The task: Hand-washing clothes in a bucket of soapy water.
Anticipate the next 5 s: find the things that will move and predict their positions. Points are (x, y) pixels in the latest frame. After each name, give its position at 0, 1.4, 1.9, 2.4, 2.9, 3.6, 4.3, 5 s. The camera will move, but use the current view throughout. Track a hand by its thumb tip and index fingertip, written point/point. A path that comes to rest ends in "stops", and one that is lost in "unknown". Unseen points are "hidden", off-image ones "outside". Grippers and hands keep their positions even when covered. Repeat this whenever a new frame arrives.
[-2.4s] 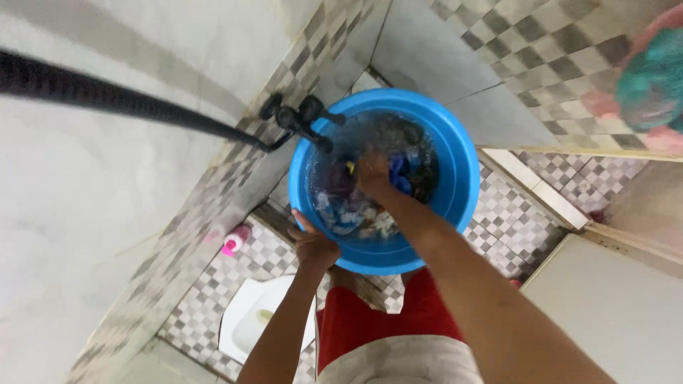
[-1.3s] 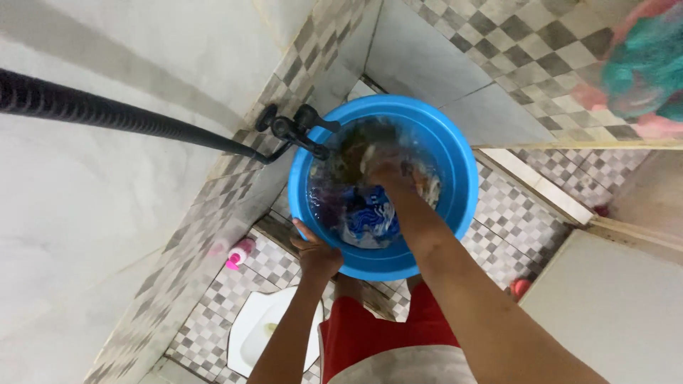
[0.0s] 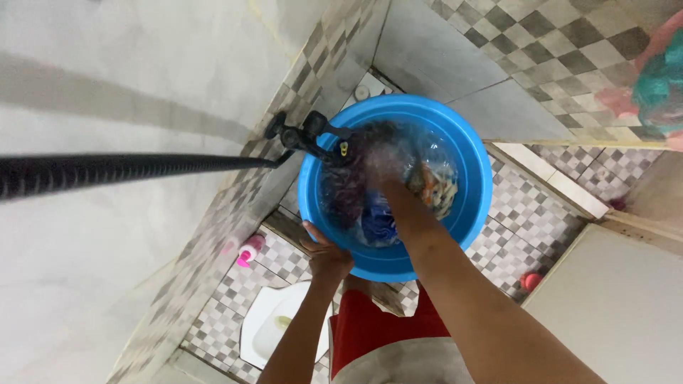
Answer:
white garment with orange print: (438, 190) (357, 178) (385, 205) (366, 213) (371, 254) stops
dark purple garment: (344, 192) (344, 192) (359, 205) (373, 217) (385, 227) (361, 191) stops
left hand: (349, 250)/(300, 225) (345, 251)/(300, 226) (342, 248)/(295, 225) (342, 244)/(294, 225) (335, 268)/(296, 238) (370, 315)/(365, 269) (314, 291)/(322, 269) (356, 243)/(346, 230)
right hand: (356, 182)/(361, 155) (363, 162)/(378, 145) (410, 217)/(420, 197) (362, 187)/(370, 177) (406, 268)/(398, 259) outside (485, 280)/(481, 268) (492, 296)/(486, 287)

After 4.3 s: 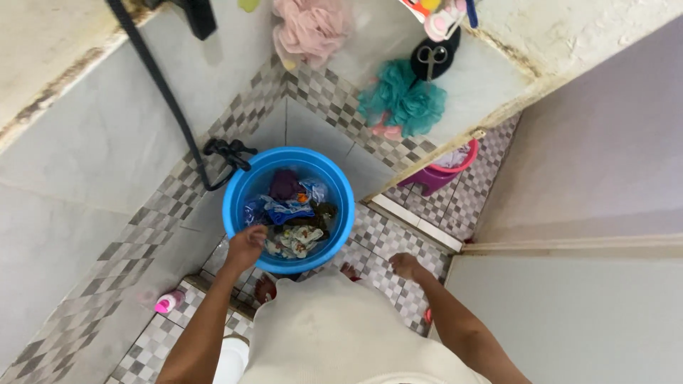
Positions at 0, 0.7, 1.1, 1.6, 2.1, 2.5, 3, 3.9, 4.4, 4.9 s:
plain blue garment: (286, 215) (286, 215) (286, 215) (297, 205) (303, 191) (300, 181) (285, 177) (283, 166) (291, 162) (308, 195)
left hand: (258, 239)/(264, 224) (292, 233)/(285, 228) (297, 215)/(281, 198) (297, 200)/(286, 194) (306, 177)/(308, 157) (283, 195)/(263, 174) (265, 185)/(270, 166) (251, 167)/(255, 147) (297, 185)/(285, 142) (303, 193)/(302, 186)
right hand: (390, 268)/(388, 263) (387, 262)/(382, 256) (419, 279)/(415, 278) (400, 264)/(394, 260) (304, 213)/(310, 174) (312, 185)/(311, 167) (318, 166)/(318, 167) (302, 176)/(297, 159) (296, 176)/(291, 156) (297, 208)/(298, 201)

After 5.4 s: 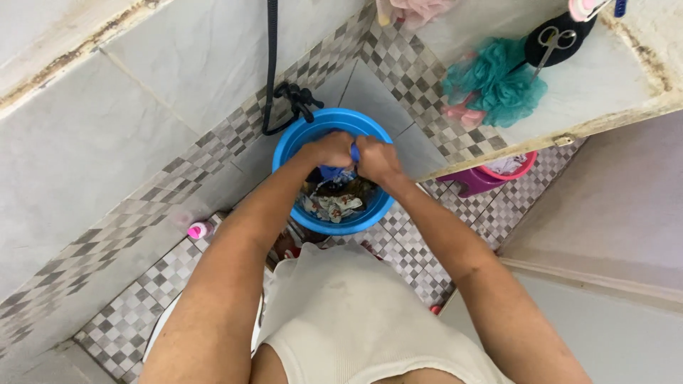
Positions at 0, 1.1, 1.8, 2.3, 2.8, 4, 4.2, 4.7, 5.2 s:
blue garment with white and yellow print: hidden (299, 169) (330, 143) (351, 148) (360, 138) (368, 135) (367, 157) (354, 148) (346, 142)
left hand: (347, 167)/(349, 155) (313, 165)/(295, 169) (335, 123)/(328, 113) (382, 122)/(367, 99) (374, 109)/(372, 101) (357, 128)/(395, 92) (363, 136)/(377, 125) (347, 152)/(343, 144) (328, 147)/(335, 126)
right hand: (360, 161)/(360, 145) (407, 221)/(407, 216) (371, 152)/(364, 159) (364, 119)/(345, 132) (391, 115)/(357, 114) (375, 145)/(364, 143) (367, 159)/(360, 158) (355, 153)/(360, 141) (364, 145)/(373, 116)

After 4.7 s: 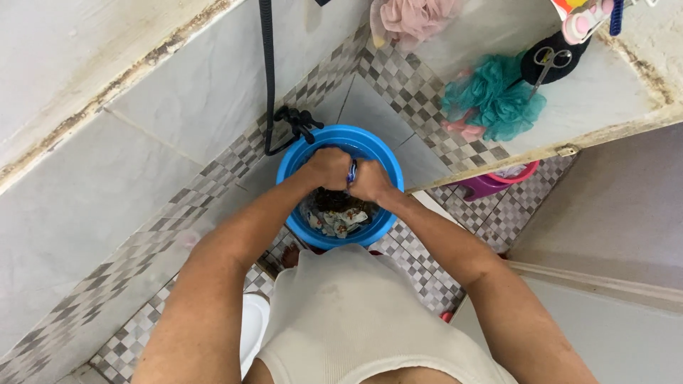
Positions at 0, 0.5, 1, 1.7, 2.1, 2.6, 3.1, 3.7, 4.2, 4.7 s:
blue garment with white and yellow print: (352, 172) (343, 166) (329, 184) stops
left hand: (343, 182)/(339, 174) (324, 178)/(330, 157) (321, 209)/(328, 200) (297, 237)/(299, 230) (291, 274)/(290, 267) (305, 271)/(306, 263) (273, 266)/(276, 258) (270, 207)/(268, 198) (282, 203)/(275, 186) (274, 223)/(272, 205)
right hand: (351, 182)/(355, 170) (359, 175)/(365, 147) (391, 241)/(391, 233) (407, 290)/(411, 283) (431, 288)/(433, 284) (425, 272)/(425, 265) (418, 275)/(419, 269) (376, 225)/(385, 216) (372, 240)/(375, 233) (400, 249)/(403, 241)

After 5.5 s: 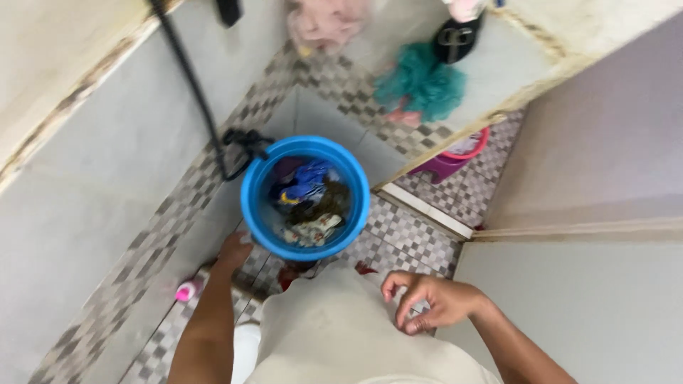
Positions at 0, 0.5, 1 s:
left hand: (255, 242)/(247, 228) (270, 236)/(270, 222) (311, 231)/(307, 225)
right hand: (409, 336)/(403, 328) (404, 331)/(400, 325) (434, 235)/(432, 237)

